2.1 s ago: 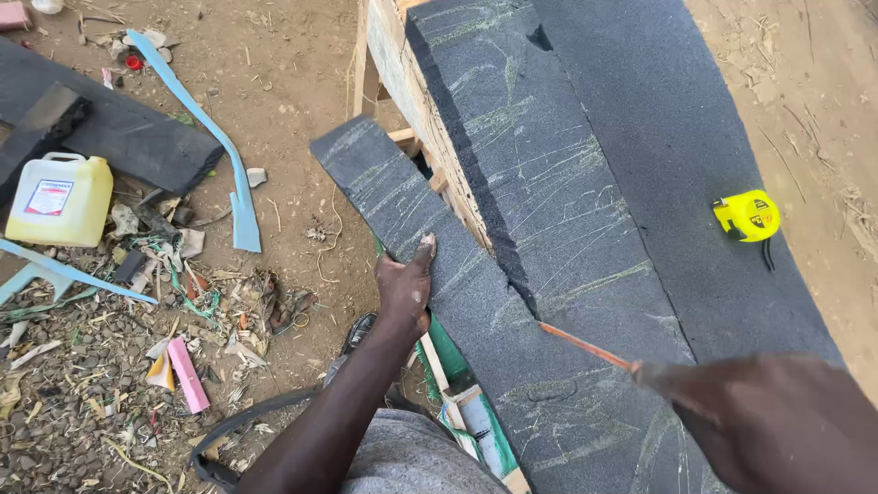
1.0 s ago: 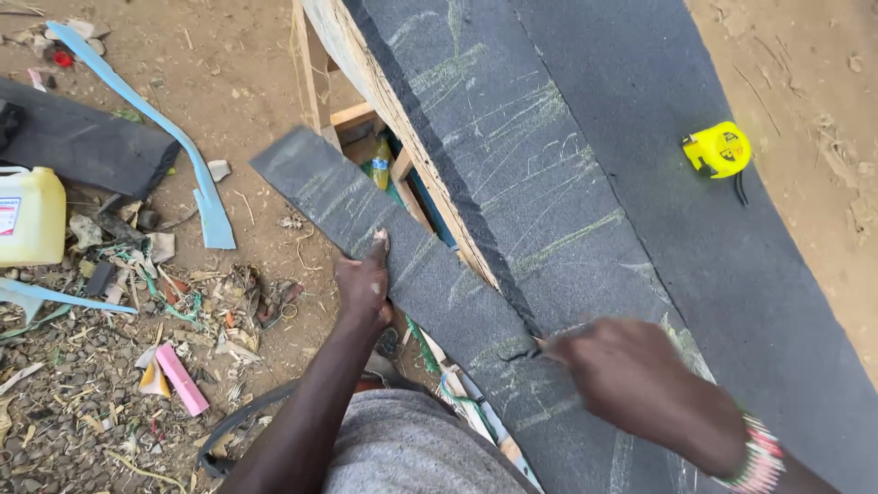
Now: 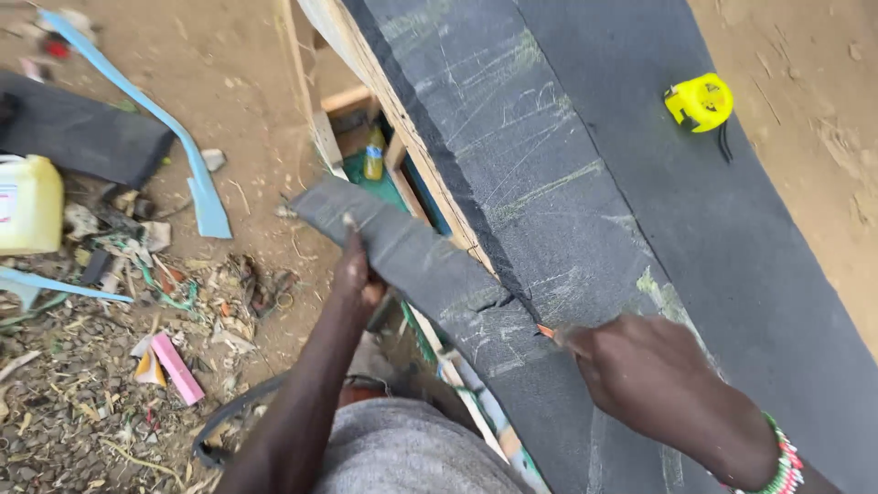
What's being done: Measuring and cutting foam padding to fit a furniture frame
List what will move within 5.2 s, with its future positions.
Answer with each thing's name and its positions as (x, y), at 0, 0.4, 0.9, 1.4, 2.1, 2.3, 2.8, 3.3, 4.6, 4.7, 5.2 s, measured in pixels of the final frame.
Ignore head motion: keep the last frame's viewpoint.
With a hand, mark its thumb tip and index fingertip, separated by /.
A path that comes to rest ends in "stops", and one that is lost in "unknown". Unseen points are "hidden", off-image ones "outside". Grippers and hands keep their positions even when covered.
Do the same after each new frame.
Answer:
orange hacksaw blade: (549, 332) (583, 389) (572, 374) (604, 386) (593, 408) (619, 424) (603, 438) (607, 459) outside outside outside
long dark grey foam strip: (439, 281) (477, 310) (481, 314) (474, 303) (484, 331) (489, 334) (492, 343) (493, 373) (507, 414) (512, 403) (552, 440)
left hand: (347, 217)/(375, 218) (500, 314)/(466, 299) (507, 320)/(470, 305) (483, 321)/(439, 302) (482, 332)/(442, 315) (475, 334)/(443, 322) (470, 336)/(425, 336) (458, 339)/(455, 354) (457, 363)/(448, 366) (413, 395)/(459, 371) (589, 476)/(519, 431)
right hand: (592, 348)/(605, 371) (606, 389)/(627, 411) (600, 386)/(609, 392) (665, 395)/(691, 420) (637, 411)/(665, 451) (710, 464)/(661, 444) (644, 447)/(669, 481) (658, 479)/outside outside outside outside

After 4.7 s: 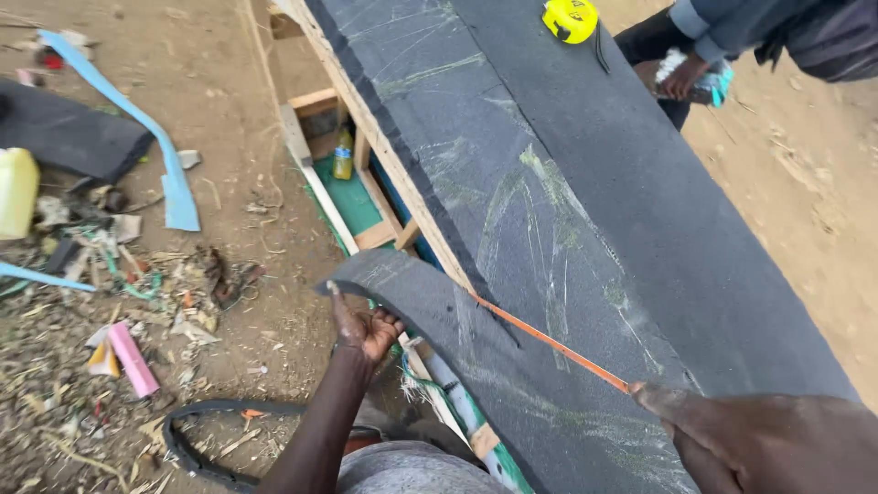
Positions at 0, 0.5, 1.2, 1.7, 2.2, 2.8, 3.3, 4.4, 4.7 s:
orange hacksaw blade: (551, 342) (583, 371) (589, 400) (605, 426) (623, 458) outside (607, 488) outside outside
long dark grey foam strip: (432, 305) (453, 304) (450, 314) (449, 334) (447, 353) (444, 377) (488, 412) (500, 431) (495, 436)
left hand: (328, 285)/(384, 282) (479, 320)/(430, 314) (467, 333)/(437, 316) (452, 343)/(434, 330) (443, 353)/(424, 348) (427, 370)/(420, 372) (534, 441)/(512, 421) (539, 476)/(472, 433) (529, 481)/(463, 444)
right hand: (694, 425)/(640, 379) (700, 460)/(668, 430) (685, 465)/(647, 432) (701, 487)/(659, 457) outside/(662, 488) outside outside/(612, 492) outside outside

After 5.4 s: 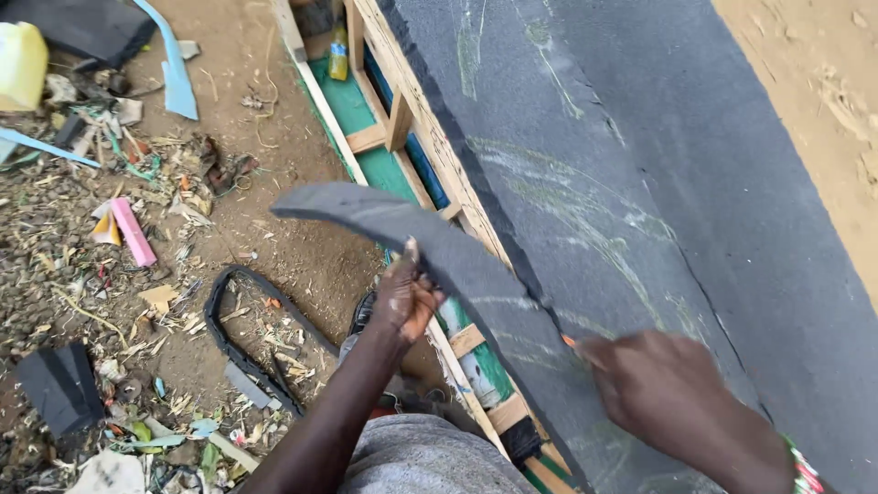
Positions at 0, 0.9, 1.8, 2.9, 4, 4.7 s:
orange hacksaw blade: (569, 342) (584, 365) (667, 463) outside outside outside
long dark grey foam strip: (446, 254) (492, 303) (483, 346) (538, 409) (525, 429) (525, 388)
left hand: (417, 242)/(424, 257) (524, 328)/(504, 314) (486, 339)/(482, 329) (590, 450)/(558, 417) (549, 450)/(522, 430) outside/(576, 476)
right hand: (605, 361)/(575, 346) (623, 389)/(625, 397) outside outside outside outside

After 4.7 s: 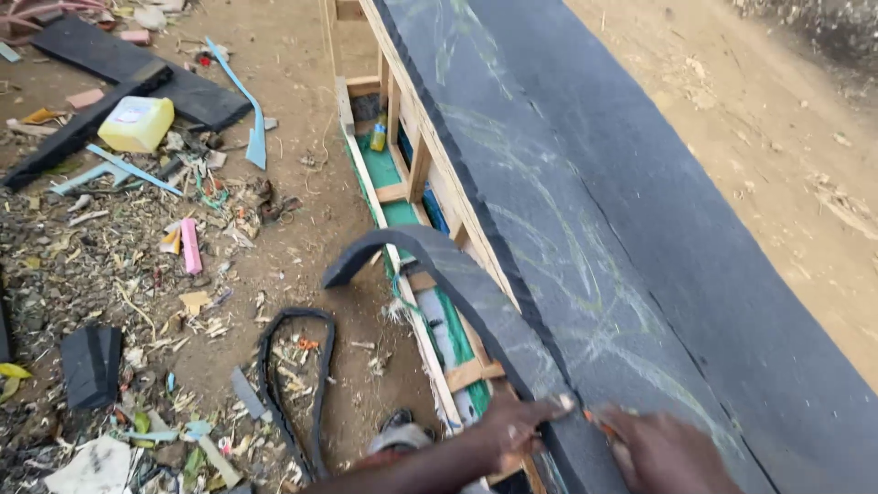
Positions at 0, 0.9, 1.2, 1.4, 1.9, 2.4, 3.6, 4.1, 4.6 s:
orange hacksaw blade: (590, 416) outside outside outside outside outside hidden outside outside
long dark grey foam strip: (473, 295) (499, 357) (488, 375) (489, 381) (489, 410) (541, 419) outside outside outside
left hand: (568, 404)/(522, 396) (555, 398)/(537, 387) (540, 403)/(532, 404) (529, 402)/(520, 404) (515, 416)/(519, 422) outside/(534, 458) outside outside outside
right hand: (609, 445)/(600, 422) (620, 457)/(626, 457) outside outside outside outside outside outside outside

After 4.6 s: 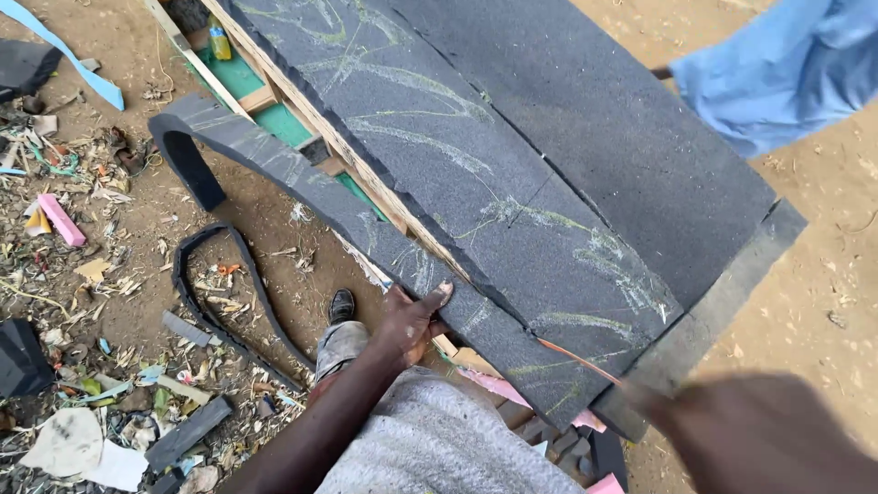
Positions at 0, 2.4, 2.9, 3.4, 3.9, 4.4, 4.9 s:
orange hacksaw blade: (579, 360) hidden hidden (614, 120) stops
long dark grey foam strip: (350, 220) (307, 194) outside outside (138, 48) stops
left hand: (446, 287)/(428, 280) (400, 264)/(383, 263) outside (233, 88)/(220, 74) (368, 110)/(384, 36) (422, 106)/(468, 60) (470, 112)/(469, 102)

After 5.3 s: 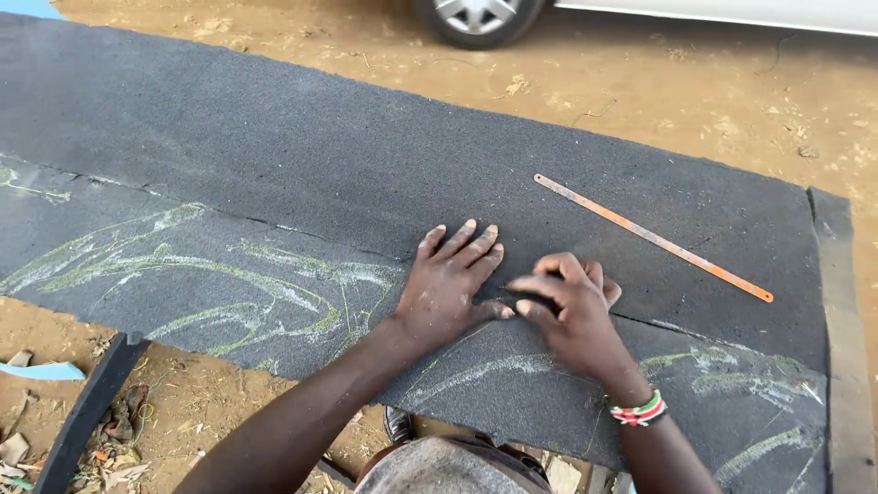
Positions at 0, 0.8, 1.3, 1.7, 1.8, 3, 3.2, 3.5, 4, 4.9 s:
left hand: (514, 317)/(501, 251) (478, 321)/(448, 264) (576, 356)/(546, 282) (673, 300)/(664, 271) (669, 316)/(663, 277) (708, 315)/(706, 253) (742, 308)/(705, 249) (722, 343)/(701, 248) (723, 350)/(701, 252) (711, 341)/(692, 239)
right hand: (521, 301)/(513, 285) (475, 300)/(482, 285) (636, 352)/(660, 301) (621, 383)/(685, 328) (611, 450)/(700, 378) (602, 450)/(669, 399) (589, 455)/(667, 398) (594, 453)/(668, 398) (680, 445)/(740, 404) (769, 354)/(871, 330)

